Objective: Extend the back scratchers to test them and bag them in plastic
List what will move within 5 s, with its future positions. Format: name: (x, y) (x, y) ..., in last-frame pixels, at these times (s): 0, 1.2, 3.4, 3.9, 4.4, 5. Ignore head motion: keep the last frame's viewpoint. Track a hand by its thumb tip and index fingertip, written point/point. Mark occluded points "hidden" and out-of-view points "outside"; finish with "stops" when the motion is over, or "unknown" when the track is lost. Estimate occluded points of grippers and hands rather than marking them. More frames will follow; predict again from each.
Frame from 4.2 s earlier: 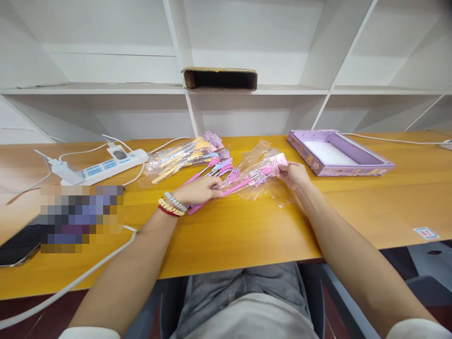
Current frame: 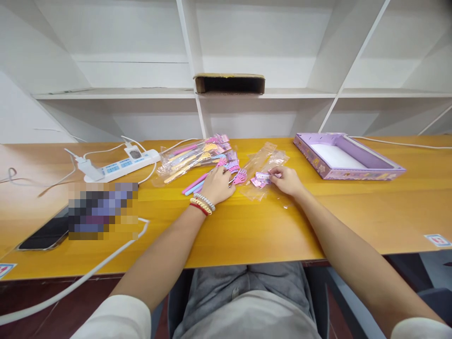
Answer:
pink telescopic back scratcher: (227, 186) (258, 176) (282, 168) (270, 168) (267, 162) (261, 175)
left hand: (232, 184)/(229, 180) (249, 187)/(247, 183) (210, 172)/(204, 175) (202, 170)/(202, 164) (206, 169)/(208, 164) (250, 182)/(247, 187)
right hand: (271, 177)/(268, 175) (270, 164)/(268, 173) (381, 163)/(372, 167) (357, 165)/(359, 165) (337, 151)/(334, 155) (272, 168)/(269, 170)

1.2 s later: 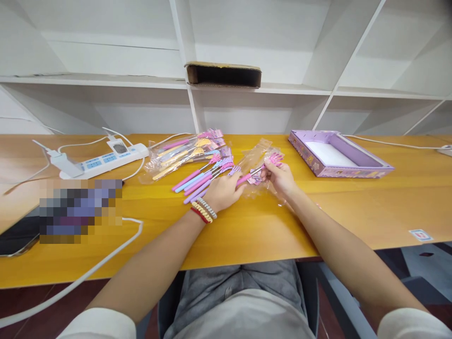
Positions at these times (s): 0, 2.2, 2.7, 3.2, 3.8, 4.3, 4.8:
pink telescopic back scratcher: (253, 173) (277, 165) (265, 165) (263, 158) (256, 173) (256, 172) (271, 157)
left hand: (244, 185)/(241, 180) (203, 169)/(196, 172) (193, 166)/(194, 160) (199, 165)/(200, 161) (245, 179)/(242, 185) (247, 178)/(240, 186) (212, 164)/(209, 173)
right hand: (266, 161)/(263, 170) (372, 161)/(364, 165) (349, 163)/(351, 163) (331, 149)/(329, 153) (268, 166)/(264, 168) (266, 163)/(261, 167) (332, 139)/(325, 147)

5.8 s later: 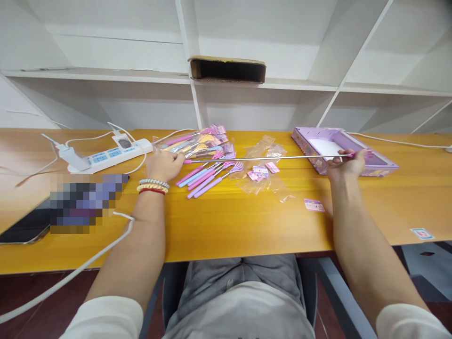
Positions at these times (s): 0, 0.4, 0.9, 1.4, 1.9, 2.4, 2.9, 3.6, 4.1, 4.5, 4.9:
pink telescopic back scratcher: (268, 158) (258, 161) (262, 166) (281, 164) (296, 171) (290, 177) (273, 177) (279, 179) (280, 173) (270, 176) (270, 173)
clear plastic bag: hidden hidden hidden hidden (256, 164) (256, 164) (256, 164) (253, 167) (252, 166) (247, 158) (247, 166)
left hand: (184, 154)/(181, 165) (234, 162)/(220, 179) (256, 173)/(245, 188) (259, 189)/(255, 184) (257, 202)/(258, 187) (256, 197)/(257, 191) (253, 184)/(243, 179) (250, 187)/(240, 182) (247, 177)/(244, 180) (243, 167)/(240, 175) (242, 174)/(239, 163)
right hand: (365, 148)/(347, 153) (297, 144)/(281, 154) (273, 154)/(259, 164) (286, 145)/(275, 160) (285, 149)/(290, 162) (272, 172)/(279, 172) (251, 179)/(264, 174) (258, 180)/(270, 173) (263, 173)/(268, 166) (260, 182)/(262, 177) (257, 175)/(263, 177)

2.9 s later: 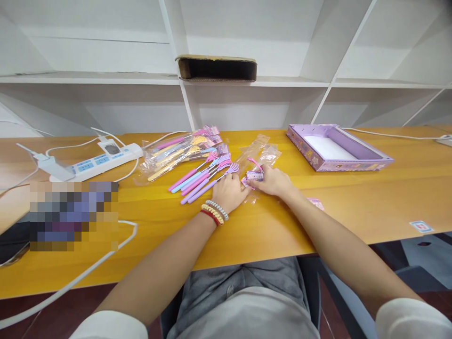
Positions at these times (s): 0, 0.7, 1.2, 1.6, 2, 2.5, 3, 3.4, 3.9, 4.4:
pink telescopic back scratcher: (270, 177) (276, 179) (276, 173) (266, 177) (267, 173) (266, 174) (266, 173) (266, 174) (306, 153) (277, 173)
clear plastic bag: (249, 167) (248, 168) (247, 167) (241, 159) (242, 167) (240, 159) (246, 164) (247, 165) (258, 146) (244, 157)
left hand: (250, 185)/(239, 181) (246, 189)/(237, 184) (243, 179)/(240, 181) (238, 168)/(235, 177) (237, 176)/(234, 164) (243, 170)/(246, 163) (253, 176)/(253, 160) (255, 175)/(262, 161) (242, 170)/(226, 149) (234, 162)/(222, 150)
right hand: (247, 180)/(260, 174) (255, 181)/(267, 173) (260, 174)/(264, 166) (256, 183)/(258, 178) (254, 176)/(260, 178) (247, 189)/(252, 172) (254, 179)/(256, 156) (256, 172)/(256, 168) (297, 140)/(295, 152) (262, 172)/(273, 176)

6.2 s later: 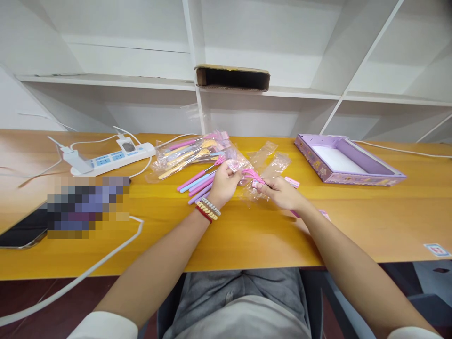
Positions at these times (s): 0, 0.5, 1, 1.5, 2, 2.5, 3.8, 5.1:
pink telescopic back scratcher: (268, 188) (269, 188) (270, 189) (271, 190) (272, 194) (272, 197) (270, 200) (244, 172)
clear plastic bag: (222, 149) (223, 151) (230, 164) (228, 165) (228, 166) (228, 168) (227, 168) (202, 151)
left hand: (246, 170)/(240, 167) (247, 170)/(246, 171) (248, 173)/(249, 172) (242, 172)/(240, 173) (239, 168)/(242, 180) (242, 173)/(244, 190) (250, 172)/(248, 178) (247, 173)/(241, 172)
right hand: (257, 186)/(264, 196) (257, 184)/(266, 193) (258, 185)/(264, 192) (257, 184)/(267, 193) (259, 181)/(268, 194) (257, 187)/(264, 197) (254, 188)/(263, 199) (258, 190)/(261, 181)

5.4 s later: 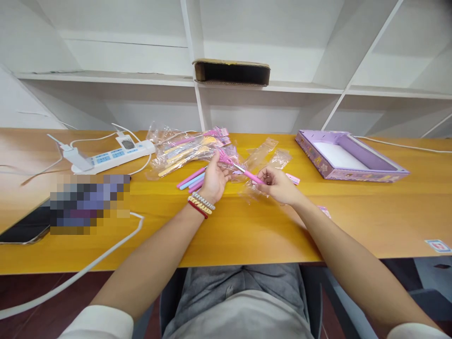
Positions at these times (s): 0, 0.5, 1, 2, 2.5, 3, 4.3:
pink telescopic back scratcher: (244, 170) (240, 169) (241, 168) (239, 169) (227, 176) (231, 170) (238, 175)
clear plastic bag: (205, 153) (208, 154) (211, 151) (215, 152) (210, 158) (222, 158) (239, 178)
left hand: (220, 150)/(232, 159) (225, 154)/(221, 156) (236, 159)/(233, 157) (226, 153)/(225, 156) (214, 148)/(216, 153) (228, 153)/(228, 154) (247, 170)/(243, 171)
right hand: (257, 187)/(260, 182) (256, 185)/(258, 181) (255, 187)/(256, 182) (257, 187)/(255, 179) (254, 209)/(244, 175) (250, 204)/(249, 165) (251, 198)/(247, 172)

